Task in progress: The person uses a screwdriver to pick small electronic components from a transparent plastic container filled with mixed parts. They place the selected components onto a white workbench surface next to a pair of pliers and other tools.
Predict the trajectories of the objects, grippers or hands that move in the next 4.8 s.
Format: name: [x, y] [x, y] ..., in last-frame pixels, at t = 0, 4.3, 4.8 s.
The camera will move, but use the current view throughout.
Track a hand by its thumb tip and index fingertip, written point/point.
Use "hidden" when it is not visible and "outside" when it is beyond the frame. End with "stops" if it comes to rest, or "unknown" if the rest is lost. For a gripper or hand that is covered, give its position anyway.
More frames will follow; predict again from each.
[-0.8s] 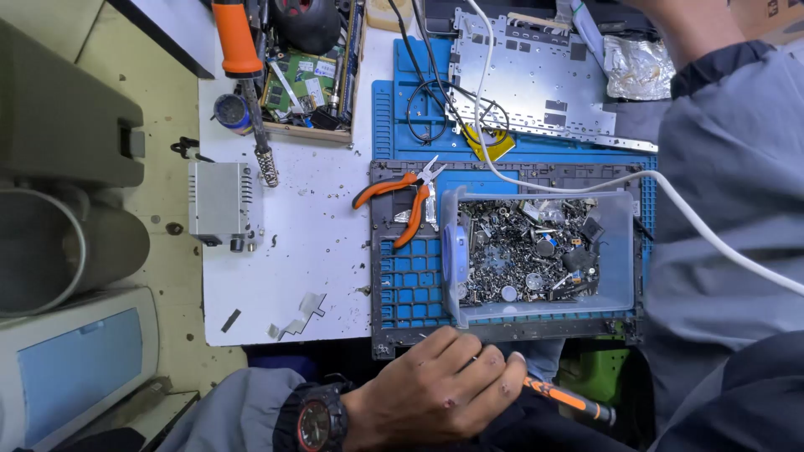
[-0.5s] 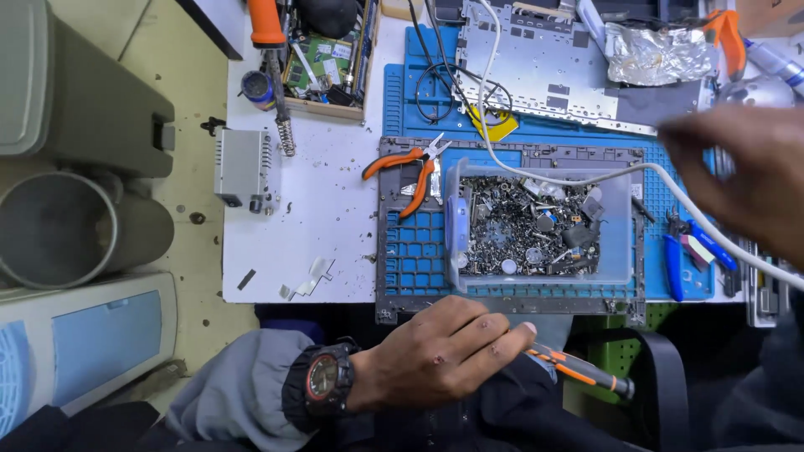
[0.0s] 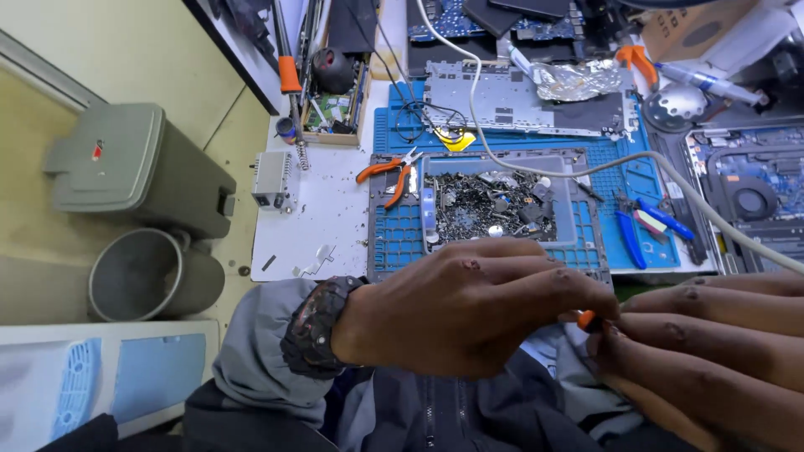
orange and black screwdriver: [587, 320] hidden [693, 336]
left hand: [560, 304]/[601, 295] [524, 230]/[495, 194] [495, 217]/[471, 196]

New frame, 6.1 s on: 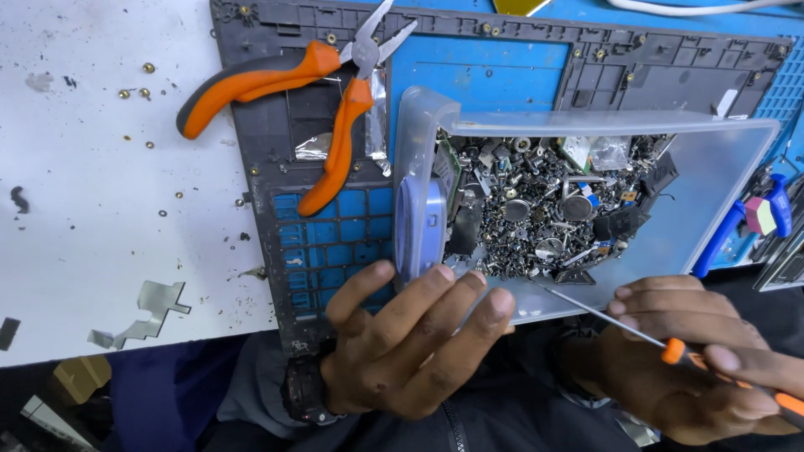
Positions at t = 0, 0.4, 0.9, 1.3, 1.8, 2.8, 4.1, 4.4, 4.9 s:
orange and black screwdriver: [676, 352] [728, 388] [711, 377] [682, 368] [588, 336] [711, 443] outside outside outside
tiny dark screw: hidden hidden hidden hidden hidden [557, 411] outside outside outside
left hand: [510, 307]/[498, 316] [591, 370]/[597, 300] [598, 359]/[584, 268] [555, 345]/[543, 323] [469, 354]/[484, 350] [552, 415]/[541, 375] outside outside outside
right hand: [758, 407]/[677, 349] outside/[760, 382] [758, 389]/[688, 355] [721, 372]/[638, 345] [625, 362]/[613, 339] outside/[752, 447] outside outside outside

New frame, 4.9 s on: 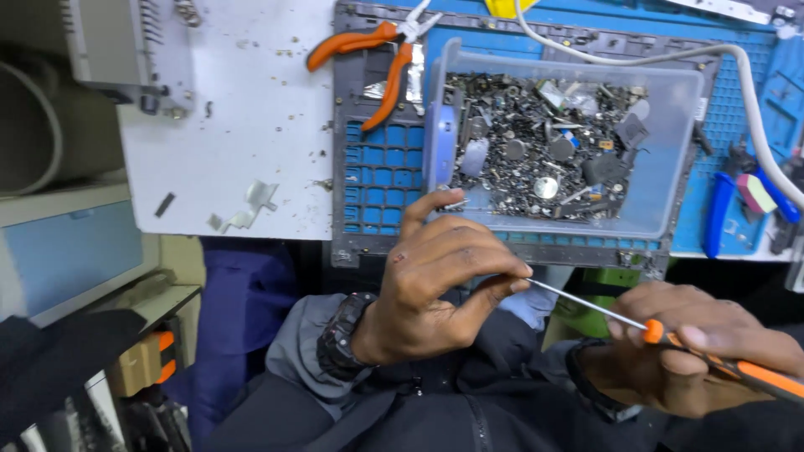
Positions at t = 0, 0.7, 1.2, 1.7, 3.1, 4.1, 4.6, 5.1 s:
orange and black screwdriver: [656, 333] [639, 304] [660, 290] [650, 285] [597, 290] [603, 291] [606, 299] [603, 305]
tiny dark screw: [528, 279] [526, 270] hidden hidden hidden hidden [469, 251] [468, 256]
left hand: [531, 277]/[521, 275] [527, 276]/[527, 247] [255, 141]/[240, 121] [265, 127]/[267, 117] [455, 199]/[454, 202] [464, 211]/[423, 186] [453, 194]/[461, 197] [462, 210]/[460, 206]
right hand: [671, 353]/[657, 356] [666, 314]/[645, 292] [694, 318]/[688, 283] [642, 303]/[626, 285] [611, 308]/[623, 284] [616, 309]/[629, 291] [617, 316]/[620, 298] [608, 316]/[589, 294]

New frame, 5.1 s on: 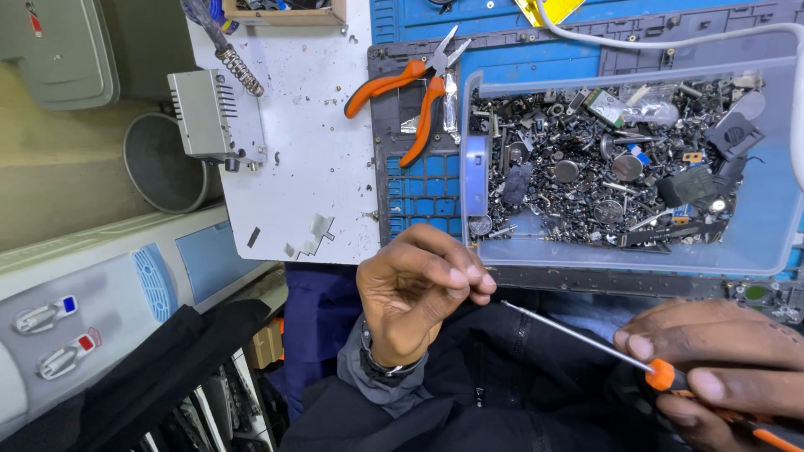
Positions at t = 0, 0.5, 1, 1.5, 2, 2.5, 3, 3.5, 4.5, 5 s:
orange and black screwdriver: [662, 375] [663, 379] [667, 368] [664, 361] [640, 358] [621, 338] [614, 354] [599, 345] [589, 337] [586, 329]
tiny dark screw: [504, 303] [500, 302] [512, 284] [518, 276] [496, 283] [485, 271] [469, 305] [459, 296] stops
left hand: [461, 283]/[456, 281] [472, 290]/[466, 280] [452, 285]/[450, 283] [451, 283]/[451, 280] [442, 286]/[439, 283] [437, 280]/[425, 268] [440, 281]/[422, 271] [443, 287]/[409, 269] [448, 287]/[408, 264] [444, 292]/[413, 290]
right hand: [667, 390]/[644, 359] [670, 394]/[644, 360] [657, 384]/[657, 385] [704, 386]/[685, 392] [663, 386]/[684, 388] [656, 386]/[677, 354] [655, 406]/[659, 362] [642, 406]/[650, 366] [633, 394]/[633, 359] [634, 371]/[627, 338]

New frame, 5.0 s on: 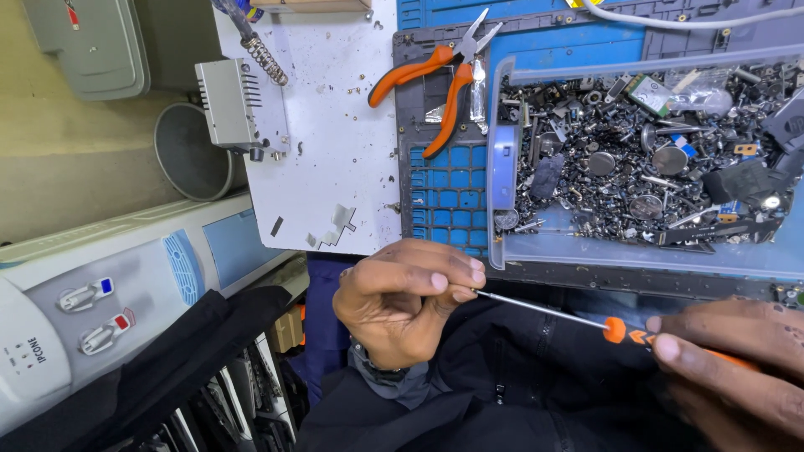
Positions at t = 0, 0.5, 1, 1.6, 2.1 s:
orange and black screwdriver: [616, 330] [610, 328] [630, 337] [642, 356] [646, 359]
left hand: [467, 288]/[436, 286] [469, 290]/[435, 302] [478, 302]/[434, 324] [479, 313]/[450, 345] [487, 318]/[452, 353]
right hand: [666, 377]/[661, 342] [688, 380]/[652, 313] [695, 377]/[703, 338] [731, 384]/[705, 391] [736, 393]/[715, 388]

